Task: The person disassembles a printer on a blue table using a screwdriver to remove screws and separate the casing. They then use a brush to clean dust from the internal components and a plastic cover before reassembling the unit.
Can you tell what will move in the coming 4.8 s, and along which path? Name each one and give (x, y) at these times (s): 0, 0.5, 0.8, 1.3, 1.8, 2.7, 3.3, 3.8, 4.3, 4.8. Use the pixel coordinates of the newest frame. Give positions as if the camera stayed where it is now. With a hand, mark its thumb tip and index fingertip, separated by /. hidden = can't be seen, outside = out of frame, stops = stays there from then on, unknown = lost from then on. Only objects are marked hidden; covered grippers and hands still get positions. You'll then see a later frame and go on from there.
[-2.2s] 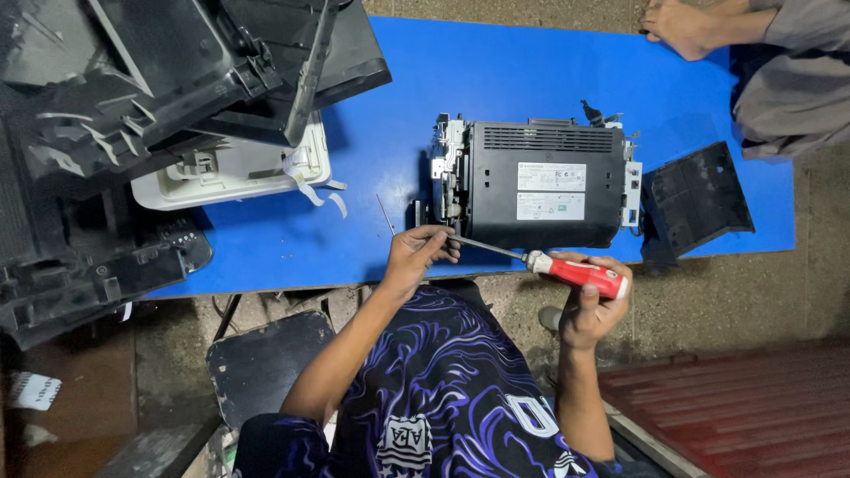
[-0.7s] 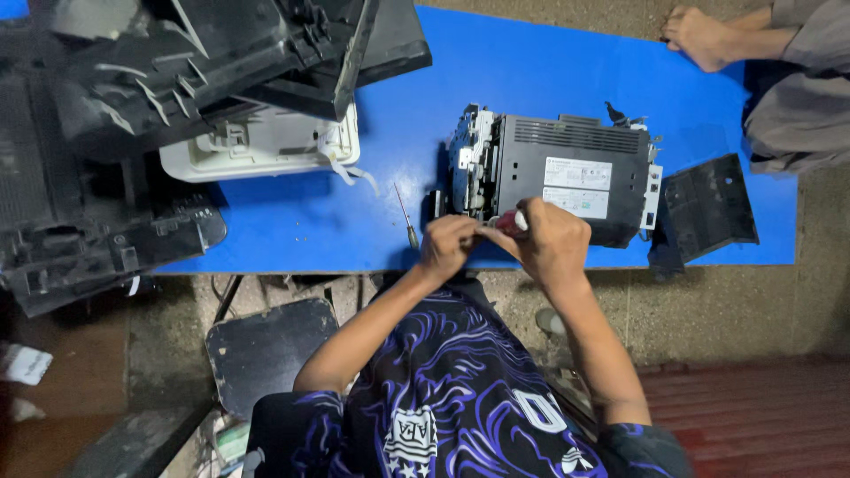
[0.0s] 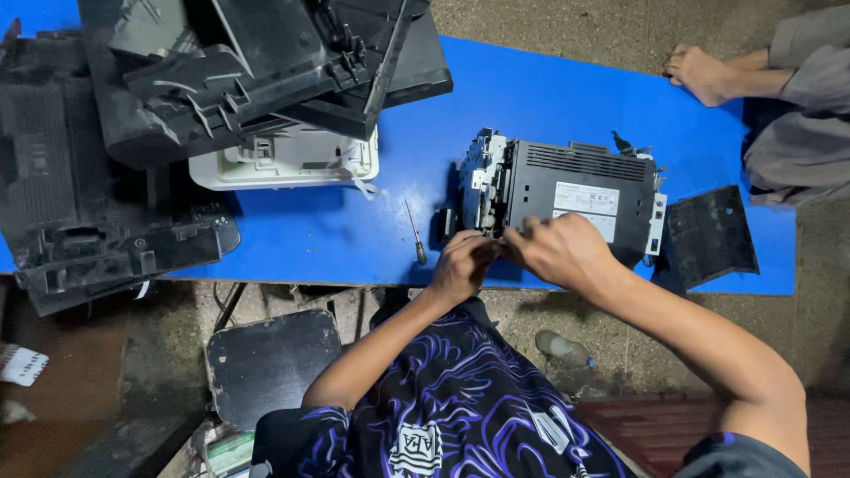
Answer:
red-handled screwdriver: (510, 246) (493, 248) (507, 252) (511, 242) (517, 222) (412, 306) (412, 306) (412, 306) (410, 310) (476, 356)
left hand: (488, 260)/(494, 249) (488, 258)/(487, 247) (459, 265)/(458, 249) (410, 239)/(404, 231) (417, 232)/(412, 231) (415, 244)/(413, 239) (436, 333)/(434, 324) (434, 333)/(431, 333) (420, 310)/(413, 311) (459, 357)/(457, 353)
right hand: (529, 245)/(522, 232) (511, 248)/(512, 239) (535, 268)/(517, 249) (526, 248)/(532, 242) (536, 232)/(528, 217) (503, 353)/(507, 329) (473, 377)/(471, 355) (415, 343)/(416, 326) (398, 307)/(402, 290) (474, 363)/(485, 340)

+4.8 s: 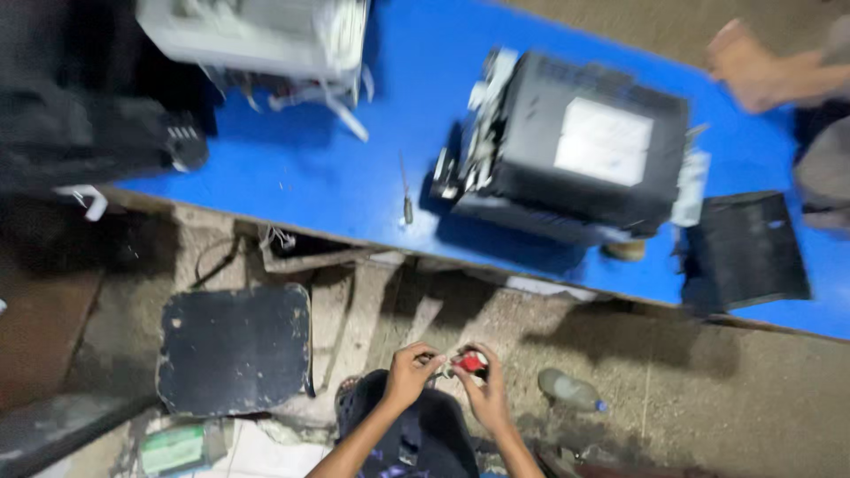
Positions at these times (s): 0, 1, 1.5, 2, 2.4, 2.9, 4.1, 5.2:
red-handled screwdriver: (464, 364) (515, 202) (510, 208) (502, 201) (502, 180) (492, 199) (489, 196) (498, 197)
left hand: (442, 358)/(440, 354) (455, 238)/(480, 207) (451, 242)/(483, 210) (464, 230)/(480, 211) (475, 198)/(474, 197) (479, 199)/(487, 191) (474, 214)/(478, 205) (482, 204)/(486, 199)
right hand: (459, 366)/(475, 340) (501, 189)/(523, 139) (499, 196)/(518, 144) (487, 169)/(524, 175) (516, 176)/(509, 158) (515, 183)/(511, 170) (509, 163)/(515, 159) (535, 183)/(516, 170)

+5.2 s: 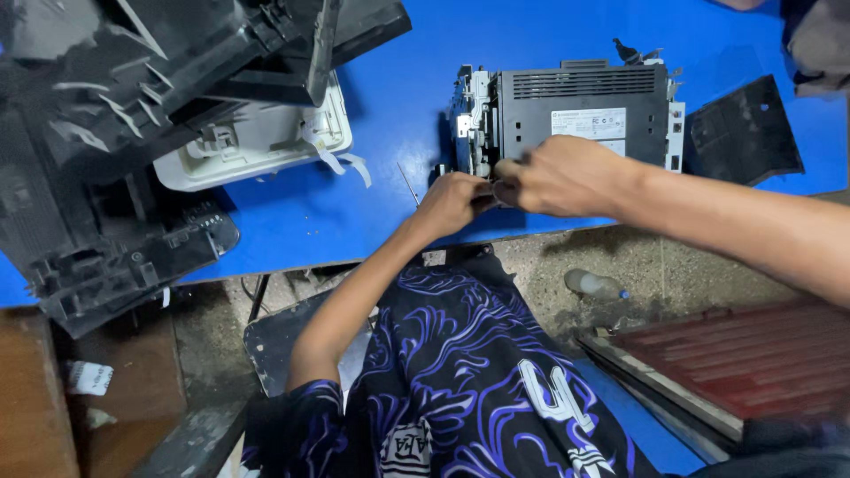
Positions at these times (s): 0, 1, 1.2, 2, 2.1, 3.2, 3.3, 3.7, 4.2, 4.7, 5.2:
red-handled screwdriver: (502, 190) (504, 192) (502, 188) (515, 192) (528, 189) (528, 223) (527, 225) (525, 224) (522, 216) (521, 209) (563, 174)
left hand: (489, 200)/(491, 195) (491, 203)/(500, 190) (489, 203)/(495, 192) (463, 186)/(472, 175) (434, 194)/(446, 181) (444, 169)/(446, 141) (443, 168)/(445, 140) (438, 165)/(440, 140) (437, 158)/(437, 136) (442, 152)/(446, 133) (456, 144)/(470, 137)
right hand: (536, 191)/(515, 179) (535, 190)/(551, 184) (516, 189)/(532, 180) (522, 210)/(538, 195) (545, 210)/(544, 180) (542, 247)/(541, 214) (541, 249)/(539, 216) (538, 249)/(536, 214) (531, 241)/(531, 206) (533, 238)/(533, 209) (568, 195)/(638, 174)

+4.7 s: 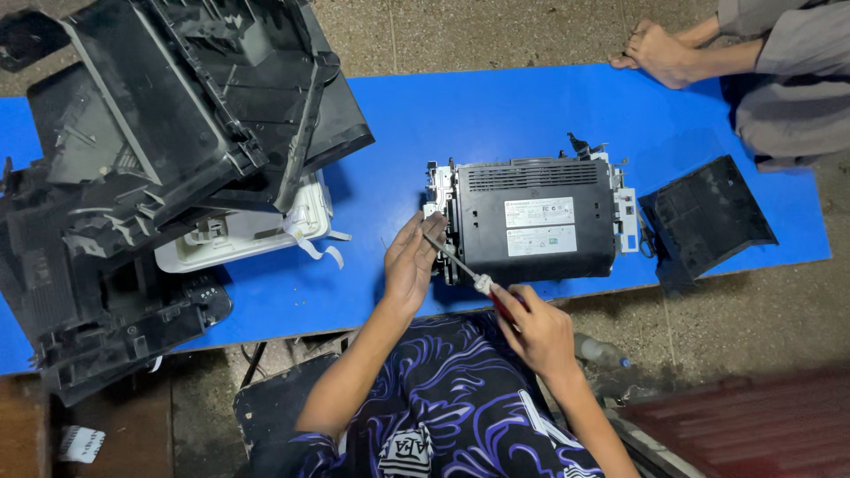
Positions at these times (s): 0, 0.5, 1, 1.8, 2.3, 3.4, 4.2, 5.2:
red-handled screwdriver: (486, 285) (517, 256) (490, 183) (470, 173) (461, 165) (450, 168) (456, 154) (472, 159)
left hand: (418, 231)/(424, 214) (430, 224)/(444, 217) (435, 195)/(460, 189) (460, 213)/(456, 203) (466, 201)/(468, 191) (460, 187)/(454, 173) (455, 177)/(454, 169) (447, 211)/(438, 194)
right hand: (498, 313)/(496, 286) (524, 275)/(581, 259) (490, 201)/(505, 157) (475, 198)/(500, 167) (483, 181)/(469, 164) (471, 188)/(458, 173) (467, 161)/(457, 151) (491, 168)/(466, 158)

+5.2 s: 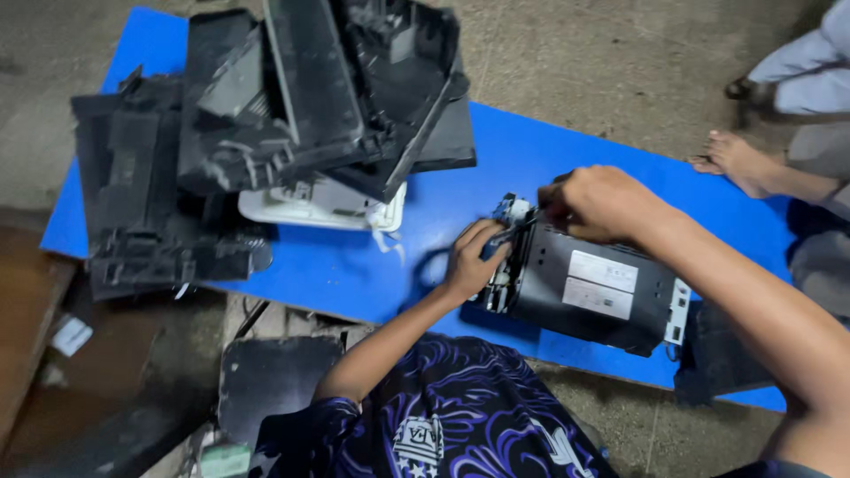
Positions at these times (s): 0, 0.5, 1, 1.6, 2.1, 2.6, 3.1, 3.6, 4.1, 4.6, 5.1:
red-handled screwdriver: (552, 212) (573, 212) (608, 317) (635, 365) (701, 387) (691, 354) (690, 343) (717, 334) (768, 293) (725, 277) (705, 272)
left hand: (504, 249)/(501, 230) (340, 287)/(322, 269) (345, 275)/(344, 269) (491, 299)/(496, 295) (592, 319)/(600, 319) (622, 284)/(631, 291) (623, 266)/(629, 269) (634, 262)/(639, 260) (584, 258)/(591, 259) (583, 265)/(595, 265) (637, 291)/(641, 270)
right hand: (567, 226)/(547, 209) (577, 227)/(571, 194) (617, 333)/(635, 317) (652, 392)/(668, 381) (721, 410)/(738, 400) (708, 377)/(725, 368) (697, 368)/(717, 362) (730, 355)/(791, 363) (742, 306)/(828, 293) (695, 286)/(760, 260) (675, 284)/(730, 276)

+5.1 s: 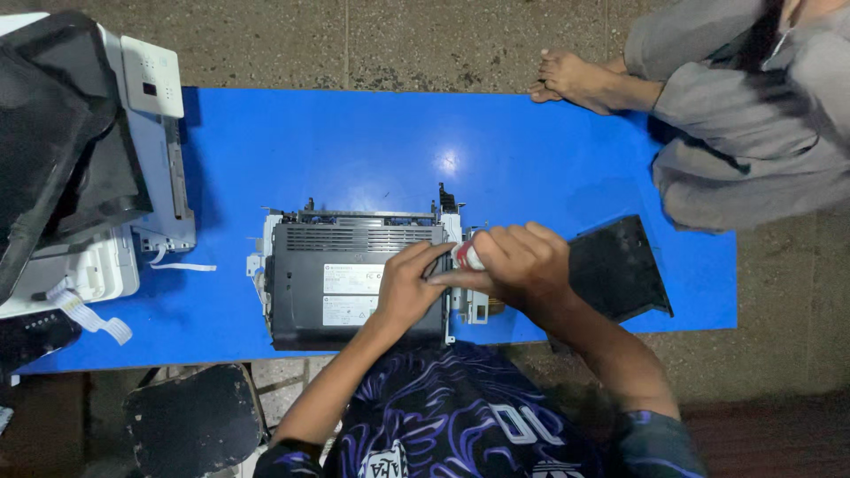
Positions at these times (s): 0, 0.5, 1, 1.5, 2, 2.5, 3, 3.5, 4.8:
red-handled screwdriver: (466, 256) (466, 235) (468, 239) (485, 229) (496, 194) (503, 194) (481, 232) (467, 235) (469, 254)
left hand: (447, 273)/(446, 249) (458, 250)/(454, 237) (465, 241)/(454, 238) (488, 225)/(480, 217) (484, 222)/(475, 219) (487, 222)/(485, 208) (478, 243)/(464, 241) (464, 239)/(457, 235) (472, 249)/(467, 246)
right hand: (440, 277)/(489, 256) (466, 236)/(487, 220) (473, 260)/(462, 221) (497, 239)/(469, 204) (512, 202)/(491, 181) (510, 188)/(513, 164) (482, 223)/(508, 210) (476, 238)/(480, 226) (504, 262)/(473, 251)

